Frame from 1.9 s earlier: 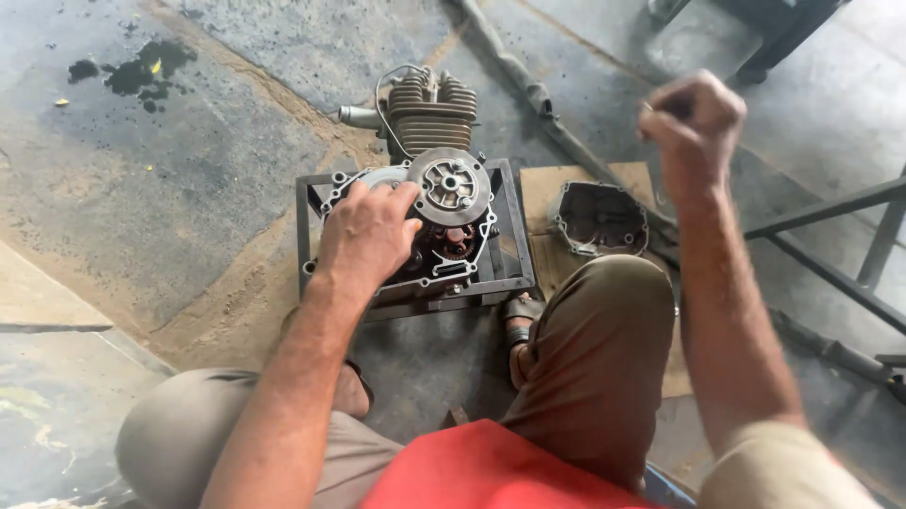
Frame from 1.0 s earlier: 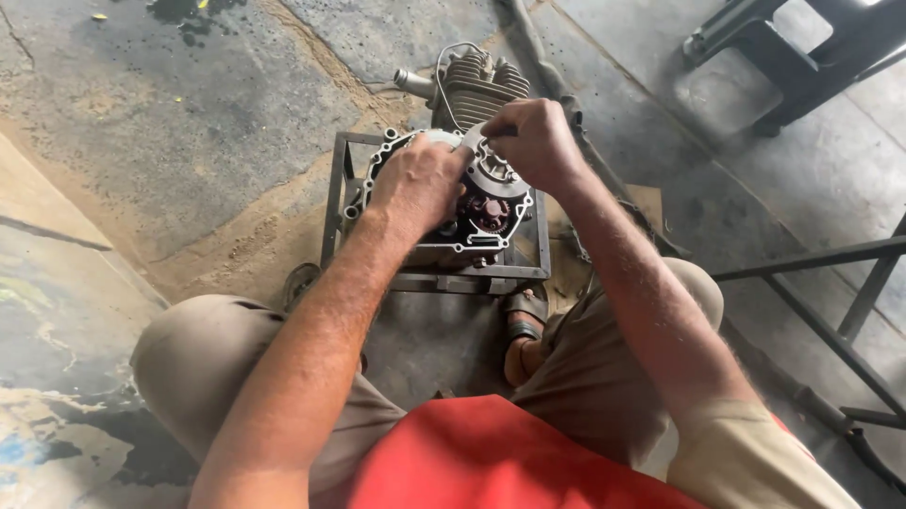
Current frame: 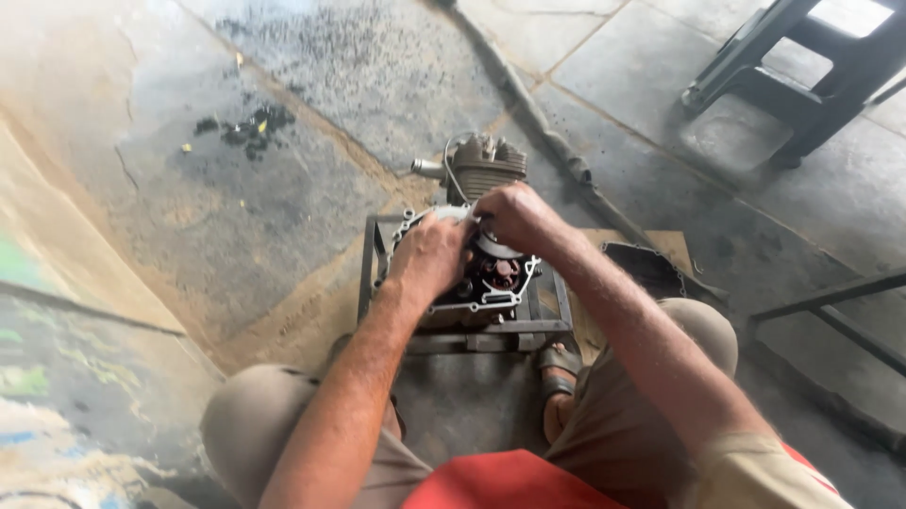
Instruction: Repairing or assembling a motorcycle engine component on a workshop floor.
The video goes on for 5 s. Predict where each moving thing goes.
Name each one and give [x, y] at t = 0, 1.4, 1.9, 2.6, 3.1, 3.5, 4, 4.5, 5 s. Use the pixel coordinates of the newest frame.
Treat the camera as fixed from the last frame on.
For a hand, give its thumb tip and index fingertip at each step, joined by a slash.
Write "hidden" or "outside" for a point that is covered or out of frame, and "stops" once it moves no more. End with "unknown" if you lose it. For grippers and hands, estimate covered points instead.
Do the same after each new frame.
left hand: [465, 251]/[467, 229] [464, 257]/[459, 234] [453, 257]/[451, 239] [456, 253]/[454, 221] [464, 251]/[453, 211] [463, 253]/[451, 221] stops
right hand: [485, 221]/[475, 216] [482, 227]/[482, 228] [471, 229]/[480, 222] stops

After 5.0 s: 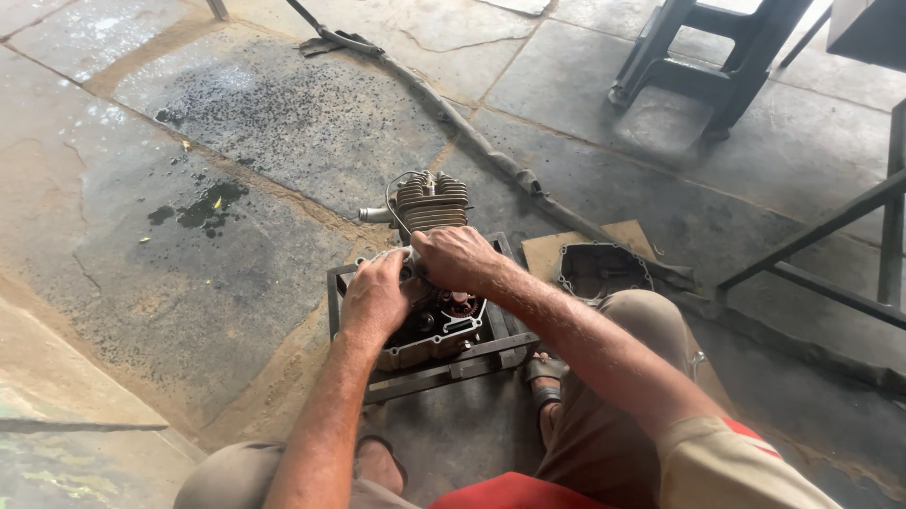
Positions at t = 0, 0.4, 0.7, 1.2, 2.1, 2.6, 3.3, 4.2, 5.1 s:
left hand: [419, 282]/[404, 253] [419, 283]/[404, 251] [419, 284]/[406, 250] [407, 282]/[403, 253] [419, 279]/[408, 245] [420, 281]/[406, 246] [421, 282]/[405, 249] [426, 282]/[409, 248] [442, 259]/[443, 254]
right hand: [421, 260]/[432, 251] [423, 256]/[433, 250] [425, 256]/[433, 253] [421, 257]/[433, 251] [428, 257]/[436, 249] [427, 257]/[433, 249] [428, 261]/[433, 249] [475, 225]/[473, 224] [454, 242]/[459, 241]

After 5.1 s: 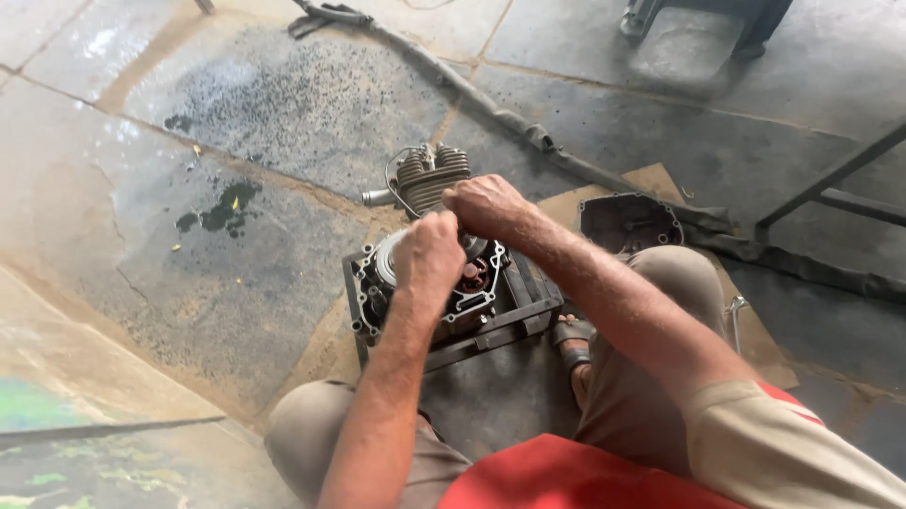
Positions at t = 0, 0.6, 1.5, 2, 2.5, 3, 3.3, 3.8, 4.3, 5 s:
left hand: [445, 233]/[446, 227] [461, 241]/[456, 235] [470, 239]/[455, 236] [463, 239]/[453, 240] [521, 423]/[499, 373] outside/[504, 428] [541, 361]/[503, 301] [476, 236]/[455, 236] [472, 255]/[455, 243] [474, 244]/[452, 243]

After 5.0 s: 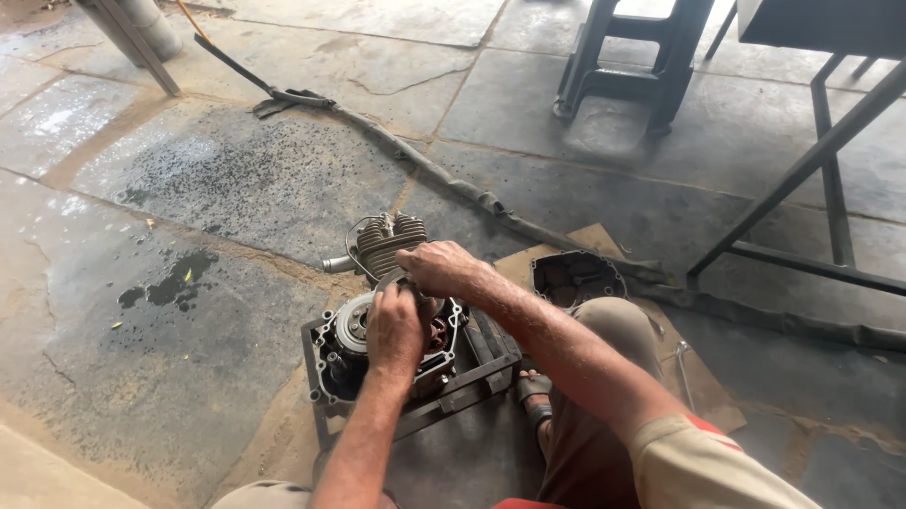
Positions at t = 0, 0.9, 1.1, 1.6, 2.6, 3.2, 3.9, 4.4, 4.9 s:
left hand: [437, 302]/[415, 302] [431, 299]/[415, 305] [421, 304]/[416, 308] [419, 304]/[417, 311] [412, 307]/[415, 312] [417, 303]/[415, 310] [421, 305]/[413, 309] [375, 287]/[369, 284] [393, 300]/[380, 300]
right hand: [409, 276]/[416, 271] [407, 278]/[411, 277] [408, 279]/[413, 276] [407, 280]/[414, 276] [410, 279]/[419, 276] [408, 278]/[415, 275] [410, 282]/[415, 277] [437, 249]/[439, 253] [431, 303]/[432, 301]

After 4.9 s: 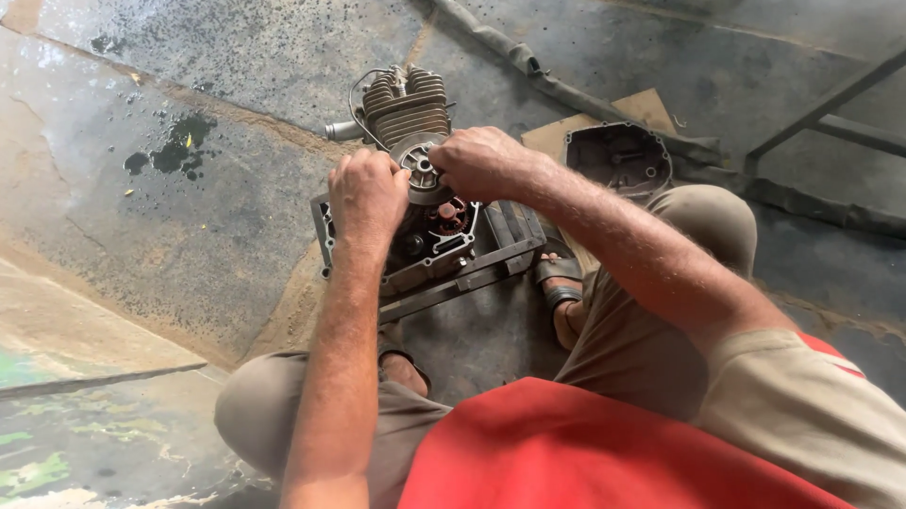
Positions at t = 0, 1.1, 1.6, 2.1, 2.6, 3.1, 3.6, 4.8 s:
silver ring spanner: hidden hidden hidden hidden [667, 286] [687, 281] [682, 286] hidden
left hand: [408, 172]/[393, 172] [396, 174]/[399, 161] [339, 170]/[325, 153] [337, 176]/[325, 166] [392, 200]/[357, 168] [380, 240]/[365, 250] [393, 247]/[363, 225] [427, 227]/[391, 177]
right hand: [450, 176]/[452, 175] [456, 115]/[451, 123] [433, 136]/[436, 143] [440, 124]/[444, 124] [688, 191]/[690, 200] [684, 291]/[688, 286] [675, 307]/[673, 303] [617, 46]/[605, 49]

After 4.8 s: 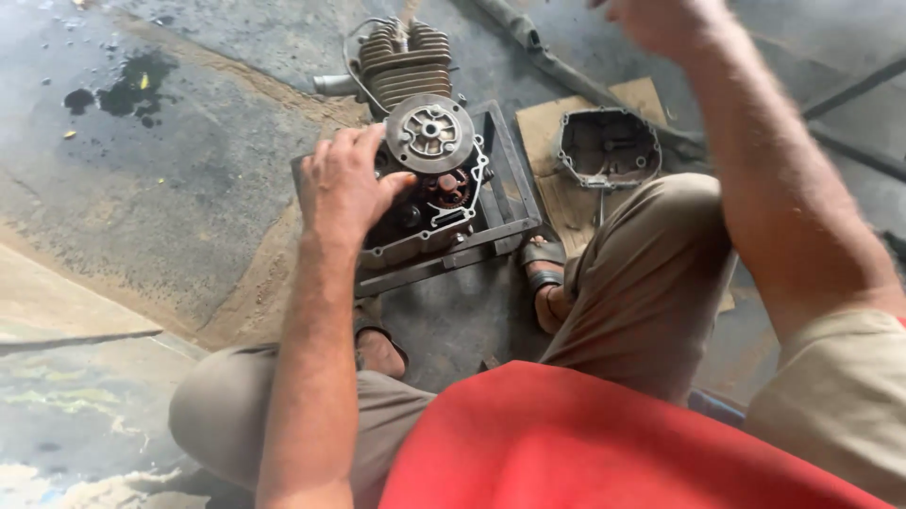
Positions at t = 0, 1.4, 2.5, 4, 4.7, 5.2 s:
silver ring spanner: hidden [507, 102] [458, 174] [503, 82] [498, 123] [497, 127]
left hand: [410, 185]/[375, 128] [410, 182]/[377, 135] [411, 182]/[378, 134] [418, 185]/[384, 138] [412, 182]/[382, 134] [451, 198]/[379, 111]
right hand: [617, 12]/[605, 13] [504, 100]/[503, 94] [449, 199]/[453, 131] [460, 85]/[492, 93] [457, 113]/[497, 148] [474, 125]/[486, 134]

